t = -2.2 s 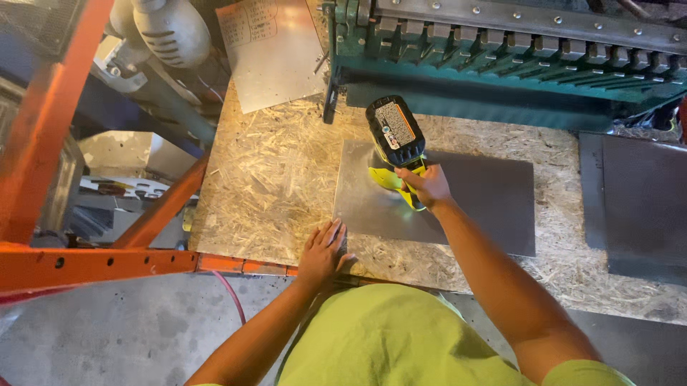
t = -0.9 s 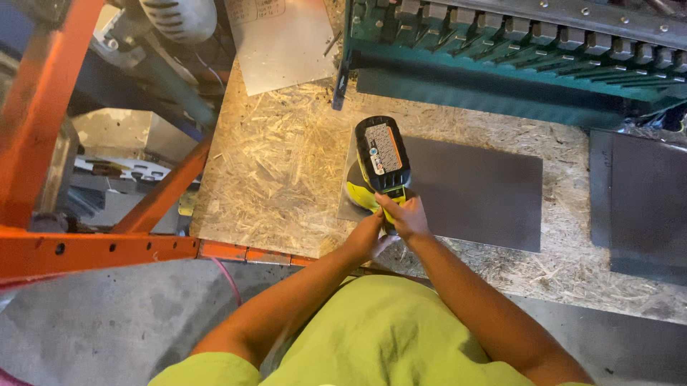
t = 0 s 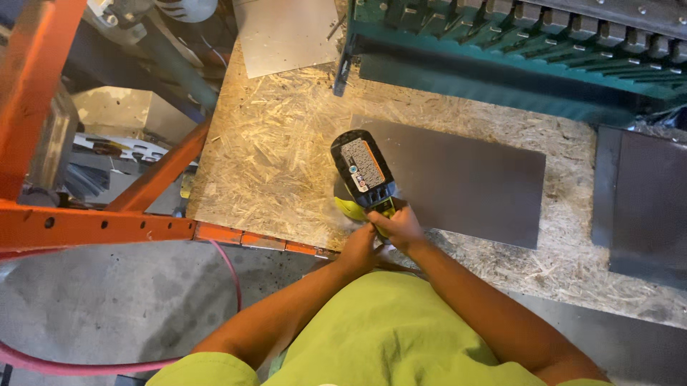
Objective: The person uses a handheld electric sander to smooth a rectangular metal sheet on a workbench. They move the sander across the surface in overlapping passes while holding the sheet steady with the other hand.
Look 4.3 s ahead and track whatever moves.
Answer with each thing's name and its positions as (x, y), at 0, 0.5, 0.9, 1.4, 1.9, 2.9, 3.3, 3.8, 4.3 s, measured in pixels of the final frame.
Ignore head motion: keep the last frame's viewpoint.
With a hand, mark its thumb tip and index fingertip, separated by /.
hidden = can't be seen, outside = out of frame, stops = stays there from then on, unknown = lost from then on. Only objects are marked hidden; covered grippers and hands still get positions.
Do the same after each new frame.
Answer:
yellow-green cordless sander with black battery: (364, 182) (418, 190) (472, 200) (484, 196) (482, 196) (455, 177) (449, 178) (466, 157) (497, 137)
left hand: (384, 246)/(384, 233) (425, 262)/(423, 248) (447, 261)/(455, 250) (453, 263)/(471, 233) (457, 266)/(463, 248) (463, 211)/(444, 203) (453, 215)/(438, 202) (472, 194)/(453, 186) (501, 172)/(481, 166)
right hand: (369, 213)/(370, 218) (415, 224)/(416, 222) (462, 228)/(461, 231) (481, 226)/(482, 231) (538, 164)/(542, 160) (472, 158)/(479, 139) (509, 161)/(495, 149) (488, 216)/(512, 190) (495, 211)/(520, 194)

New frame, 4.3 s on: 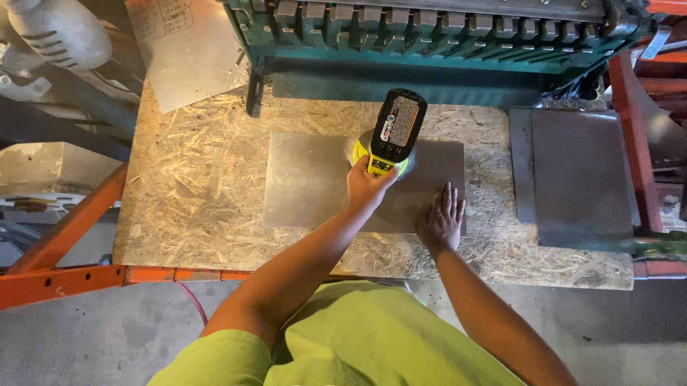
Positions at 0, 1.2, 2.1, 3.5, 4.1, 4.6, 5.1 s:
yellow-green cordless sander with black battery: (391, 136) (298, 180) (263, 157) (395, 133) (425, 130) (376, 146) (351, 201)
left hand: (400, 169)/(384, 166) (304, 208)/(290, 203) (275, 180)/(262, 178) (399, 166)/(385, 157) (431, 162)/(415, 155) (384, 175)/(369, 172) (358, 240)/(344, 229)

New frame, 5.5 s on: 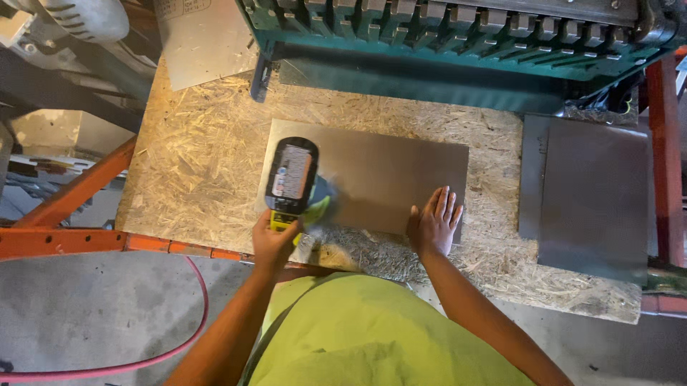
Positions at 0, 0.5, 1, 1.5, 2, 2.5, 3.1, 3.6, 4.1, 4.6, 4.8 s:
yellow-green cordless sander with black battery: (294, 187) (244, 183) (247, 152) (262, 111) (284, 121) (276, 180) (288, 204) (320, 179) (320, 125) (361, 119) (367, 135)
left hand: (305, 224)/(290, 217) (260, 211)/(247, 212) (260, 176)/(246, 174) (274, 132)/(260, 132) (294, 146)/(277, 142) (286, 214)/(270, 207) (293, 239)/(280, 231) (331, 213)/(317, 206) (332, 150)/(318, 148) (369, 146)/(354, 142) (377, 167)/(360, 161)

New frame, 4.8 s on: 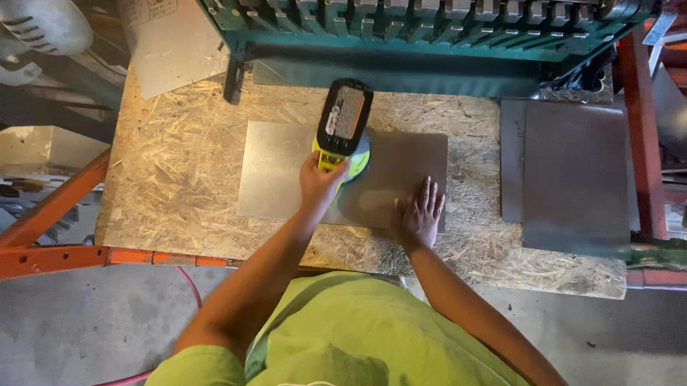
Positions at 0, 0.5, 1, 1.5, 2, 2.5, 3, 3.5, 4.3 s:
yellow-green cordless sander with black battery: (341, 132) (331, 187) (362, 206) (397, 178) (400, 133) (441, 128) (461, 163) (451, 202) (373, 188)
left hand: (354, 164)/(337, 159) (335, 225)/(321, 215) (359, 246)/(347, 231) (389, 215)/(377, 198) (391, 159)/(378, 148) (428, 152)/(416, 139) (426, 182)/(433, 170) (413, 224)/(424, 202) (340, 227)/(357, 205)
right hand: (395, 201)/(418, 182) (411, 189)/(424, 177) (381, 187)/(382, 165) (419, 157)/(422, 154) (431, 106)/(436, 101) (475, 102)/(481, 100) (505, 146)/(515, 138) (495, 192)/(500, 186) (396, 163)/(408, 156)

